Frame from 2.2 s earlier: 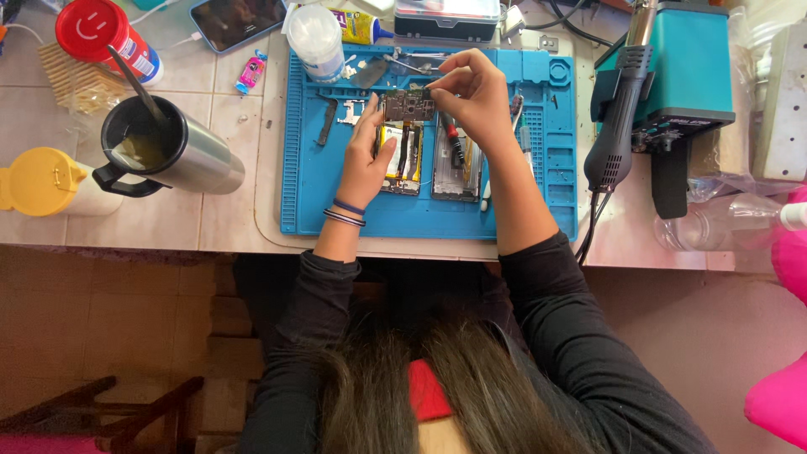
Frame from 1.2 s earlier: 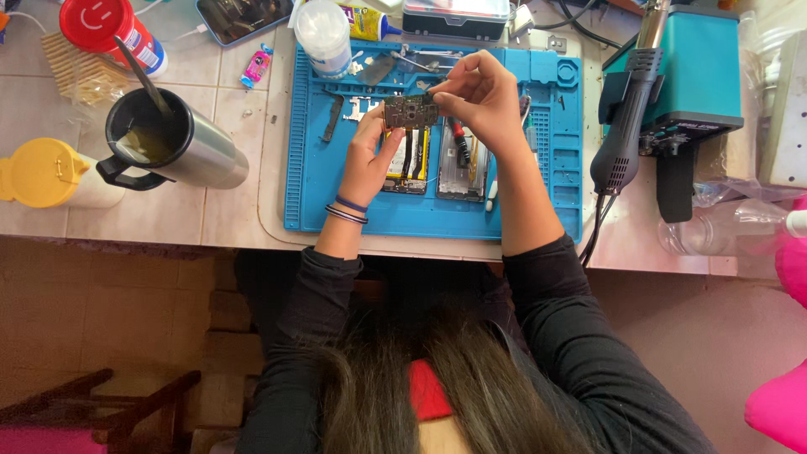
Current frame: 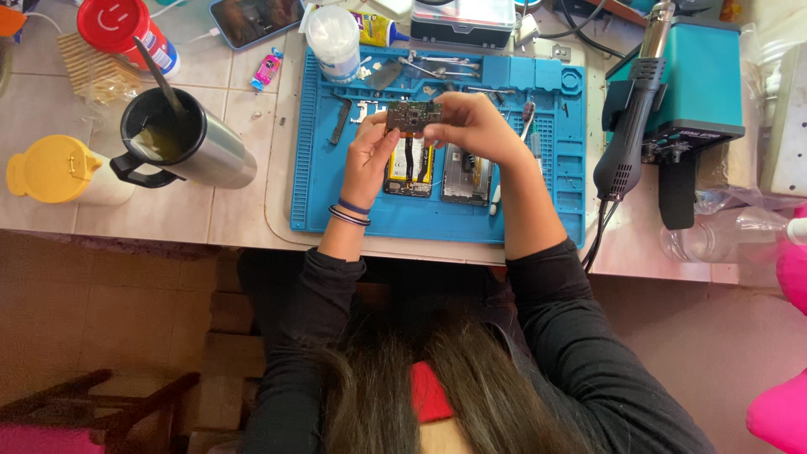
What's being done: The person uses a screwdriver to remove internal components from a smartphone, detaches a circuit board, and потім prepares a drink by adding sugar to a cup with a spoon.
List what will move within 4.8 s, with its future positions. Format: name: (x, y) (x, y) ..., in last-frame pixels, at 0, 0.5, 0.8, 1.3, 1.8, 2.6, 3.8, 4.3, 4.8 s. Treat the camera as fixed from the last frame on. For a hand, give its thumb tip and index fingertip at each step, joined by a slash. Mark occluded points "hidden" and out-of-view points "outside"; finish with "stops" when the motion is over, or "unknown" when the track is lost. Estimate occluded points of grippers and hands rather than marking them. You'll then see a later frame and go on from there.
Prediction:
small phone circuit board: (414, 117) (415, 117) (414, 119) (412, 123) (414, 199) (394, 214) (405, 193) (402, 177) (408, 179)
opened smartphone chassis: (411, 150) (411, 150) (411, 150) (411, 150) (411, 150) (411, 150) (426, 131) (416, 121) (413, 128)
left hand: (395, 131)/(407, 131) (386, 127)/(393, 126) (380, 125)/(388, 127) (386, 131)/(389, 130) (405, 209)/(398, 202) (386, 226)/(385, 228) (398, 198)/(397, 204) (395, 180)/(395, 186) (392, 181)/(393, 186)
right hand: (420, 127)/(420, 118) (419, 131)/(429, 134) (417, 133)/(425, 135) (418, 137)/(424, 138) (425, 218)/(423, 213) (458, 213)/(441, 202) (442, 174)/(442, 154) (434, 158)/(441, 130) (438, 163)/(435, 142)

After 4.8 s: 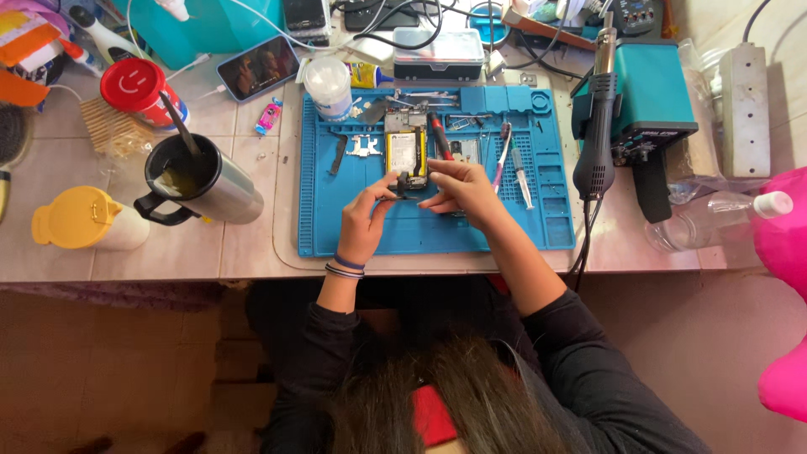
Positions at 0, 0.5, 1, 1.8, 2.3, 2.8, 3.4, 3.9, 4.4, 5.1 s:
small phone circuit board: (406, 197) (410, 231) stops
left hand: (392, 196)/(393, 200) (395, 234)/(410, 236) (393, 238)/(403, 214) (412, 178)/(387, 114) (409, 178)/(383, 117) (396, 159)/(386, 118) (395, 161)/(388, 123) (396, 161)/(389, 125) (402, 204)/(383, 118) (399, 187)/(383, 117)
right hand: (431, 179)/(427, 161) (453, 186)/(441, 174) (413, 148)/(412, 126) (440, 128)/(433, 122) (424, 149)/(419, 147) (414, 186)/(408, 166) (420, 175)/(414, 175) (423, 144)/(421, 142) (406, 172)/(402, 122) (387, 146)/(386, 127)

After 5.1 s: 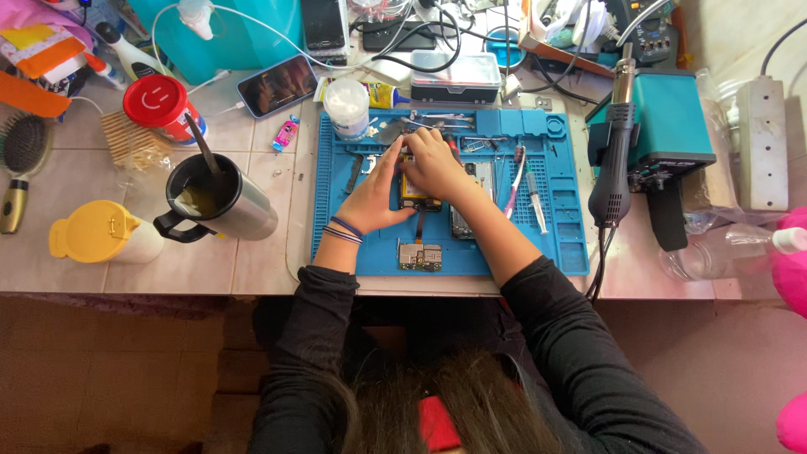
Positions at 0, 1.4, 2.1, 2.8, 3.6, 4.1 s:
yellow-edged phone battery: (415, 180) (421, 188) (352, 177) (378, 203) stops
left hand: (414, 208)/(401, 139) (414, 191)/(414, 188) (336, 181)/(328, 167) (366, 204)/(358, 194) (366, 196)/(362, 187) (409, 208)/(425, 190)
right hand: (403, 165)/(402, 147) (434, 204)/(421, 184) (440, 167)/(440, 166) (441, 163)/(439, 164) (452, 156)/(443, 157) (457, 179)/(443, 166)

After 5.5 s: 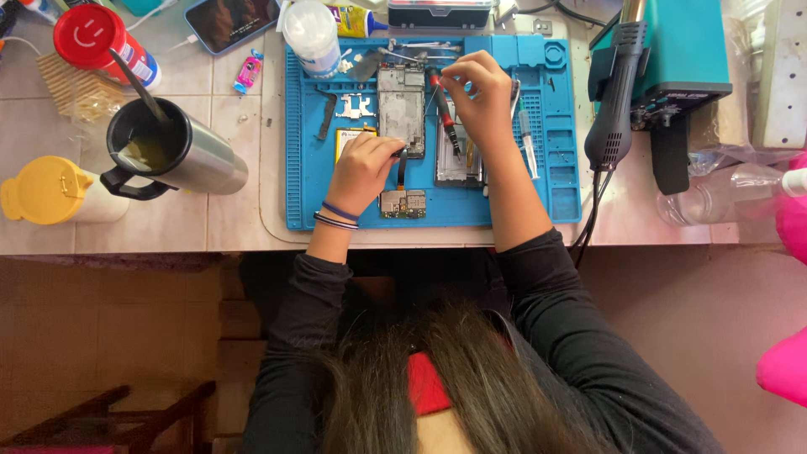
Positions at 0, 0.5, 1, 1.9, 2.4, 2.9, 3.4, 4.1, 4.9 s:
thin white antenna cable: (427, 106) (418, 126) (420, 136) (412, 144) (405, 169) (407, 172) (400, 171) (395, 168) hidden
left hand: (393, 158)/(402, 144) (391, 164)/(407, 135) (393, 174)/(410, 141) (399, 173)/(410, 162) (385, 156)/(398, 143) (383, 148)/(402, 148) (382, 149)/(403, 146) (380, 153)/(404, 147) (286, 169)/(284, 161)
right hand: (441, 76)/(443, 76) (419, 102)/(424, 103) (418, 115)/(421, 115) (413, 137)/(413, 133) (416, 151)/(408, 143) (413, 145)/(417, 148) (416, 147)/(418, 149) (418, 151)/(420, 155) (438, 84)/(432, 76)

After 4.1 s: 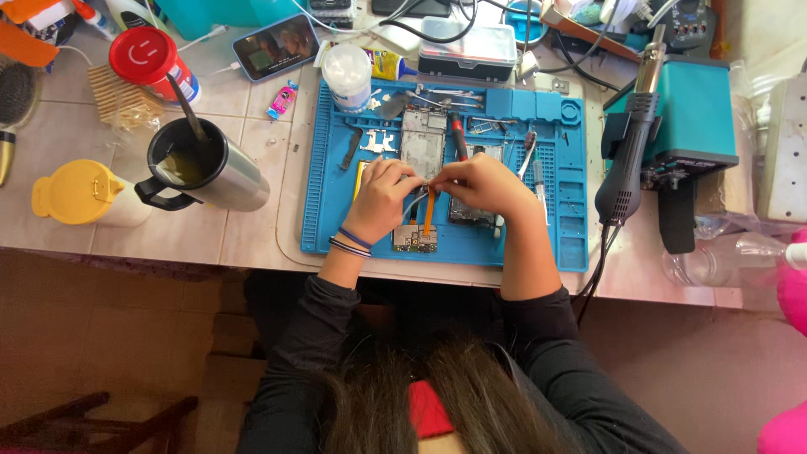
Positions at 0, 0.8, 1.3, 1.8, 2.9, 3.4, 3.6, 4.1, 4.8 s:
steel travel mug with spoon: (207, 165) (207, 165) (201, 163) (203, 158) (191, 170) (207, 162) (211, 161) (221, 169) (363, 298)
thin white antenna cable: (414, 202) hidden hidden hidden hidden hidden hidden (452, 180) hidden
left hand: (400, 186)/(423, 183) (312, 193)/(312, 186) (249, 174)/(163, 191) (250, 153)/(158, 168) (155, 177)/(102, 173) (145, 145)/(162, 167) (151, 143)/(168, 184) (166, 157)/(182, 199) (314, 273)/(295, 315)
right hand: (437, 188)/(439, 192) (463, 129)/(458, 122) (469, 130)/(461, 138) (460, 136)/(457, 145) (453, 141)/(451, 150) (457, 139)/(453, 148) (454, 140)/(450, 148) (456, 137)/(452, 146) (474, 268)/(396, 214)

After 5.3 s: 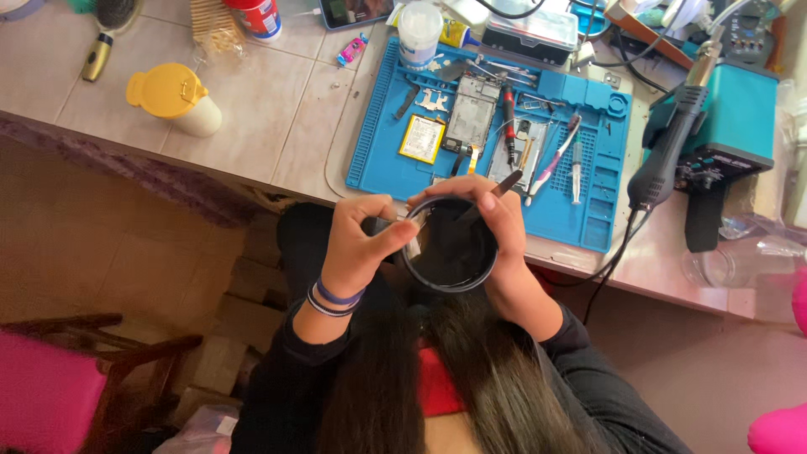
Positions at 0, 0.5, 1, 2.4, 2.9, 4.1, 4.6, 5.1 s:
steel travel mug with spoon: (450, 241) (442, 316) (455, 302) (509, 423) (501, 433) (485, 397) (445, 304) (447, 292)
left hand: (423, 214)/(383, 246) (404, 284)/(358, 308) (407, 278)/(366, 304) outside outside (396, 405)/(364, 391) (379, 279)/(359, 306) (396, 301)/(366, 303)
right hand: (481, 195)/(424, 187) (485, 294)/(417, 258) (457, 388)/(481, 295) outside outside (552, 432)/(584, 402) (460, 360)/(484, 267) (450, 345)/(482, 259)

